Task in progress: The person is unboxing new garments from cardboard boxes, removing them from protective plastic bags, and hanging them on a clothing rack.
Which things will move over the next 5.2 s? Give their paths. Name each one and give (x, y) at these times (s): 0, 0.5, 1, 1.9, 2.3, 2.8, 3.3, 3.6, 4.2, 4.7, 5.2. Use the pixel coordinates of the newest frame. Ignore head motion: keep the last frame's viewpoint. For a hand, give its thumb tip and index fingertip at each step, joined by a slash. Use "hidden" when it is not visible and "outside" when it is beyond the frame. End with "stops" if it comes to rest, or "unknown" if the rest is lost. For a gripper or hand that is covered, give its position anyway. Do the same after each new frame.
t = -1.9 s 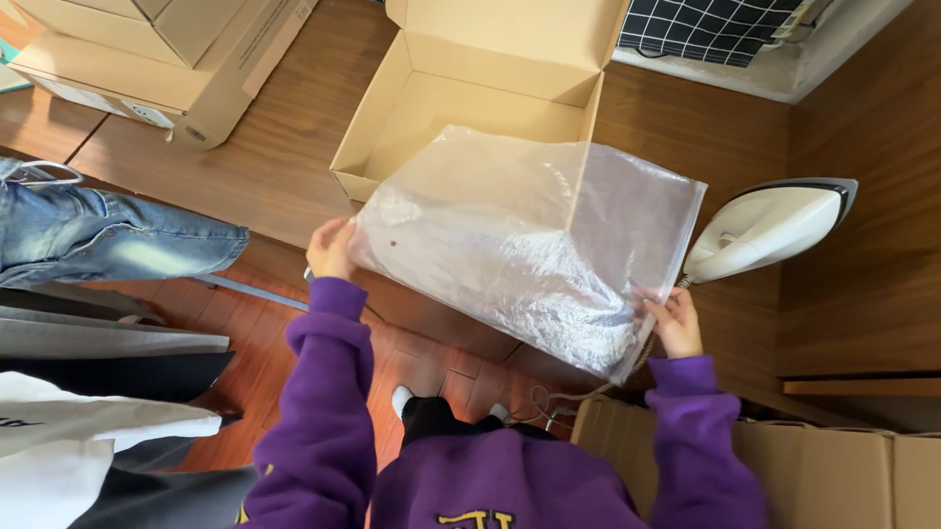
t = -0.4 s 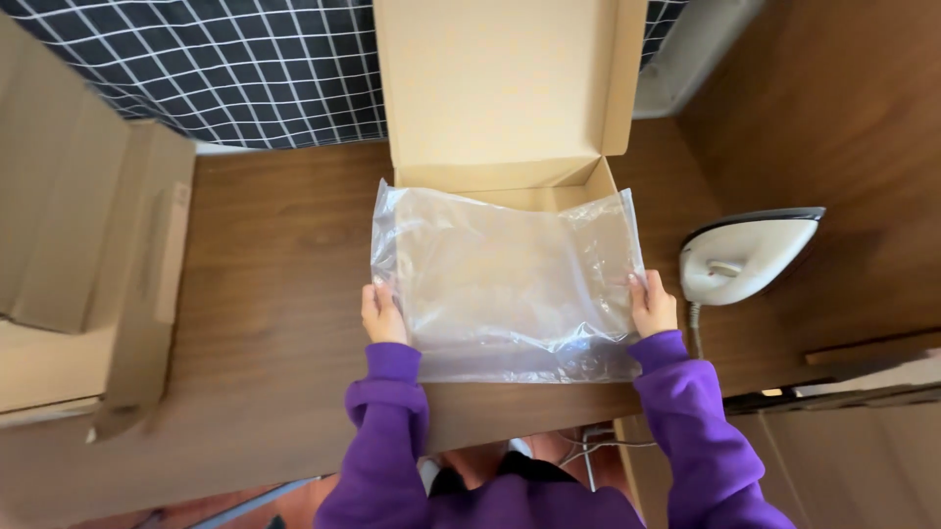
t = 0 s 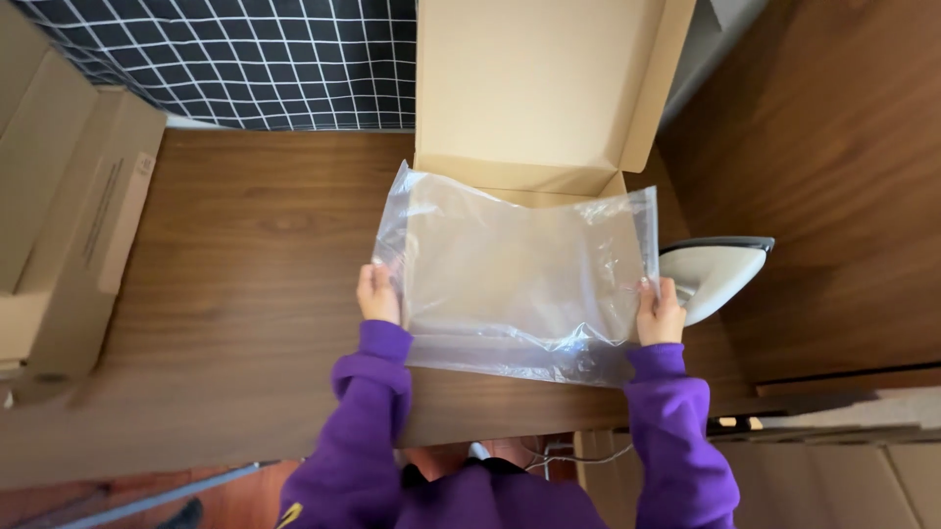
clear plastic bag: (518, 282) (396, 242) (311, 264) (334, 217) (324, 219) (270, 209) (260, 237) stops
left hand: (380, 266)/(386, 272) (196, 274)/(209, 283) (119, 290)/(122, 288) (278, 264)/(260, 260) (217, 260)/(222, 274) (164, 275)/(106, 237) (185, 305)/(165, 289) (217, 308)/(196, 292) (186, 306)/(162, 294) (289, 232)/(275, 219) (206, 237)/(187, 227)
right hand: (647, 285)/(649, 286) (530, 215)/(525, 217) (420, 207)/(418, 200) (386, 200)/(399, 199) (353, 229)/(364, 216) (314, 257)/(325, 247) (360, 314)/(358, 302) (290, 302)/(288, 288) (307, 305)/(325, 270) (326, 297)/(327, 270) (240, 251)/(235, 230)

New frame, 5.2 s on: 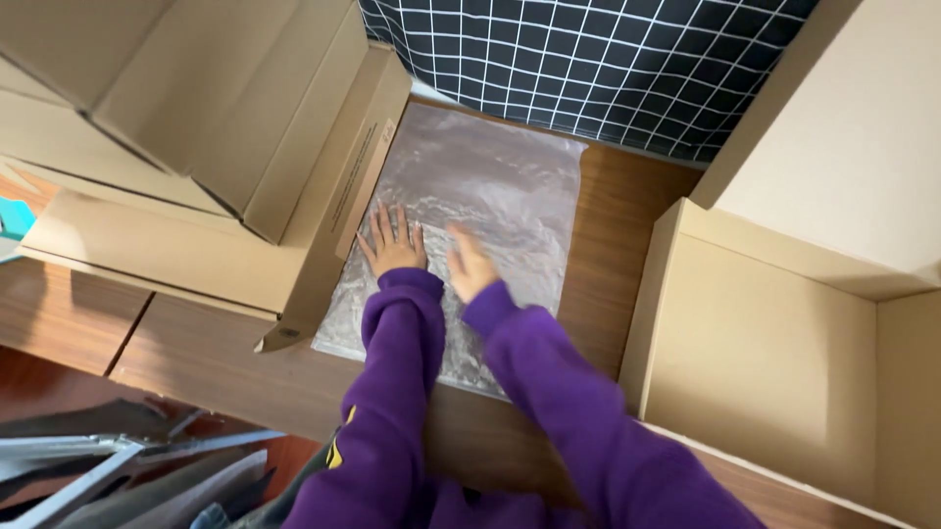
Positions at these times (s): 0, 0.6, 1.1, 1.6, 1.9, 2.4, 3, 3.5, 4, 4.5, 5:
flat cardboard box: (794, 287) (794, 287) (794, 287) (794, 287) (794, 287) (794, 287) (794, 287) (794, 287) (794, 287) (794, 287) (737, 266)
left hand: (419, 226)/(402, 208) (428, 222)/(401, 201) (454, 129)/(439, 114) (448, 124)/(434, 107) (449, 127)/(433, 110) (464, 158)/(463, 136) (436, 225)/(425, 201) (428, 251)/(413, 221) (426, 300)/(404, 271) (505, 252)/(500, 230) (716, 159)/(694, 137)
right hand: (448, 251)/(448, 227) (541, 182)/(558, 160) (537, 184)/(553, 162) (495, 156)/(514, 127) (572, 158)/(596, 142) (557, 175)/(576, 155) (448, 253)/(458, 222) (535, 317)/(557, 286) (516, 345)/(525, 312) (677, 367)/(705, 310) outside

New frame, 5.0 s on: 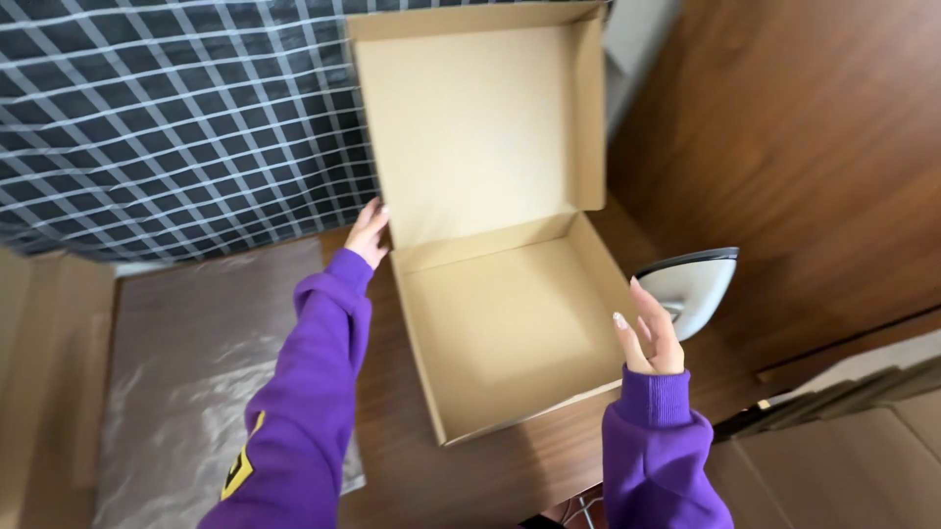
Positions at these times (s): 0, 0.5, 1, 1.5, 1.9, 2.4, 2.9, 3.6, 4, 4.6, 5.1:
flat cardboard box: (493, 257) (487, 257) (508, 298) (507, 293) (491, 287) (489, 289) (485, 280) (480, 264) (476, 268) (525, 309) (731, 416)
left hand: (393, 205)/(381, 195) (427, 243)/(394, 197) (406, 261)/(386, 229) (435, 376)/(441, 349) (441, 409)/(440, 382) (443, 430)/(440, 386) (468, 432)/(435, 378) (448, 387)/(426, 360) (468, 402)/(441, 377) (427, 481)/(389, 465) outside/(576, 526)
right hand: (617, 321)/(634, 290) (699, 319)/(721, 293) (719, 296)/(768, 245) (728, 389)/(688, 318) (647, 354)/(652, 327) (633, 361)/(634, 326) (648, 374)/(637, 341) (610, 344)/(643, 313) (633, 303)/(630, 311) (720, 503)/(722, 464) outside

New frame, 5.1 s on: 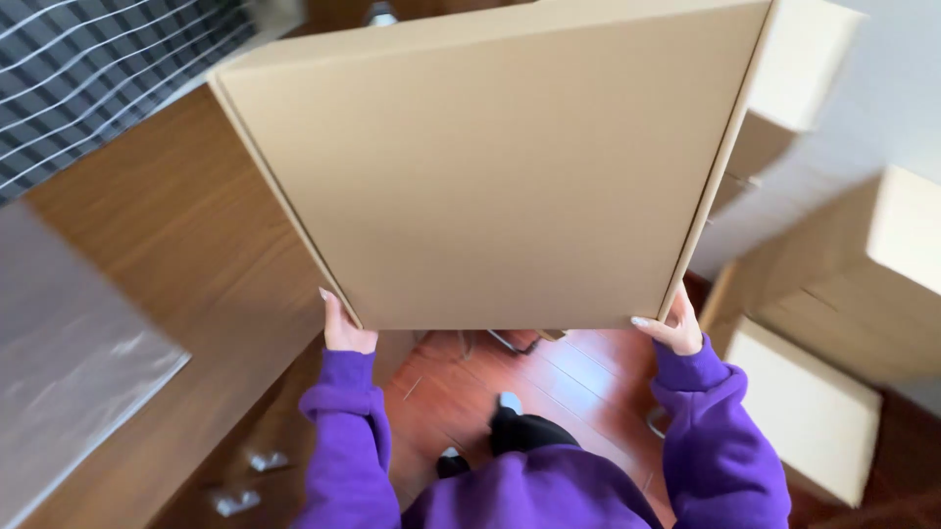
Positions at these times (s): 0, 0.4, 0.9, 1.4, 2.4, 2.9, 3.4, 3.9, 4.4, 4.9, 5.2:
flat cardboard box: (497, 176) (656, 227) (853, 299) (901, 265) (796, 161) (706, 157) (666, 164) (639, 173) (654, 194) (712, 204) (778, 203)
left hand: (327, 286)/(344, 271) (495, 287)/(490, 275) (673, 292)/(659, 278) (785, 232)/(763, 220) (764, 138)/(764, 128) (757, 132)/(744, 124) (744, 129)/(728, 129) (723, 125)/(709, 130) (728, 141)/(719, 143) (755, 160)/(752, 163) (761, 169)/(759, 175)
right hand: (629, 322)/(657, 260) (775, 411)/(806, 364) outside outside (832, 192)/(871, 190) (732, 179)/(758, 183) (684, 171)/(702, 185) (659, 191)/(676, 201) (686, 215)/(705, 228) (753, 231)/(773, 243) (818, 229)/(851, 239)

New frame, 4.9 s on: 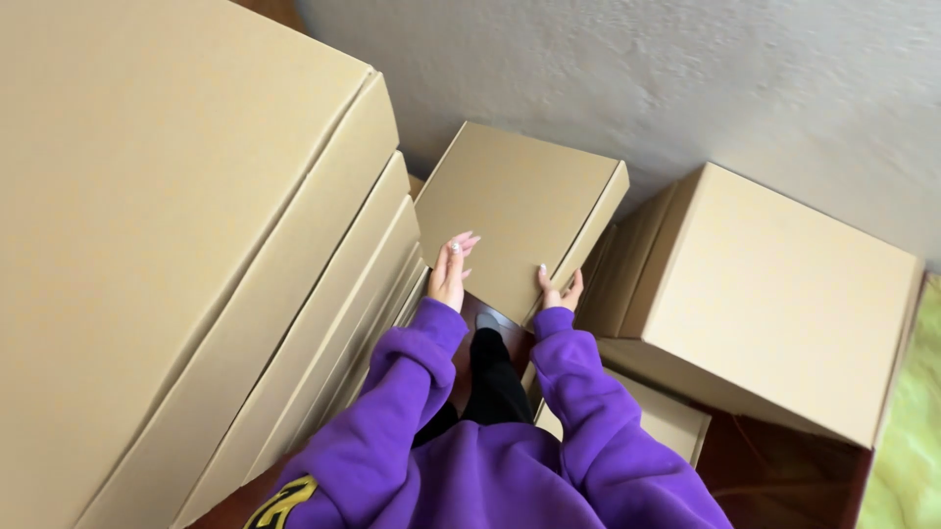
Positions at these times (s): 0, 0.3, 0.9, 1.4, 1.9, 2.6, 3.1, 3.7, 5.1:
flat cardboard box: (515, 217) (561, 238) (566, 325) (608, 347) (709, 371) (798, 293) (804, 282) stops
left hand: (453, 245)/(467, 234) (451, 272)/(468, 262) (432, 310)/(446, 302) (458, 323)/(439, 306) (585, 382)/(553, 360) (683, 302)/(643, 294) (714, 323)/(667, 306) (573, 487)/(582, 451) outside
right hand: (544, 270)/(578, 274) (579, 308)/(627, 310) (625, 427)/(668, 418) (712, 478)/(716, 463) outside (870, 476)/(846, 450) (868, 487)/(857, 464) outside (384, 515)/(367, 510)

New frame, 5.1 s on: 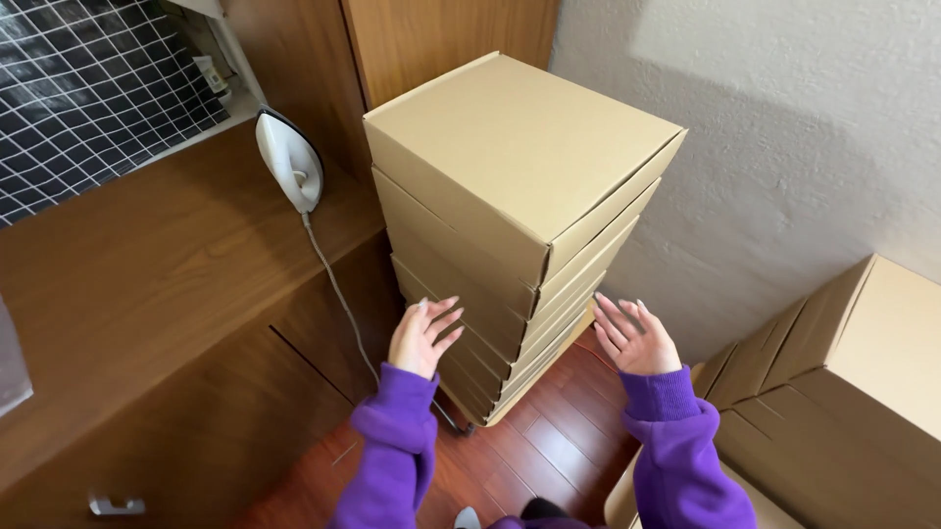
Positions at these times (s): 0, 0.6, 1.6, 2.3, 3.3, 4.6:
flat cardboard box: (522, 147) (522, 147) (497, 167) (358, 309) (354, 419) (254, 323)
left hand: (425, 301)/(435, 311) (461, 227)/(457, 223) (455, 223)/(423, 243) (246, 478)/(269, 448) (28, 519)/(62, 481) (13, 323)/(33, 326)
right hand: (637, 302)/(621, 305) (657, 217)/(652, 206) (649, 135)/(659, 134) (530, 252)/(536, 220) (419, 249)/(421, 243) (219, 189)/(230, 179)

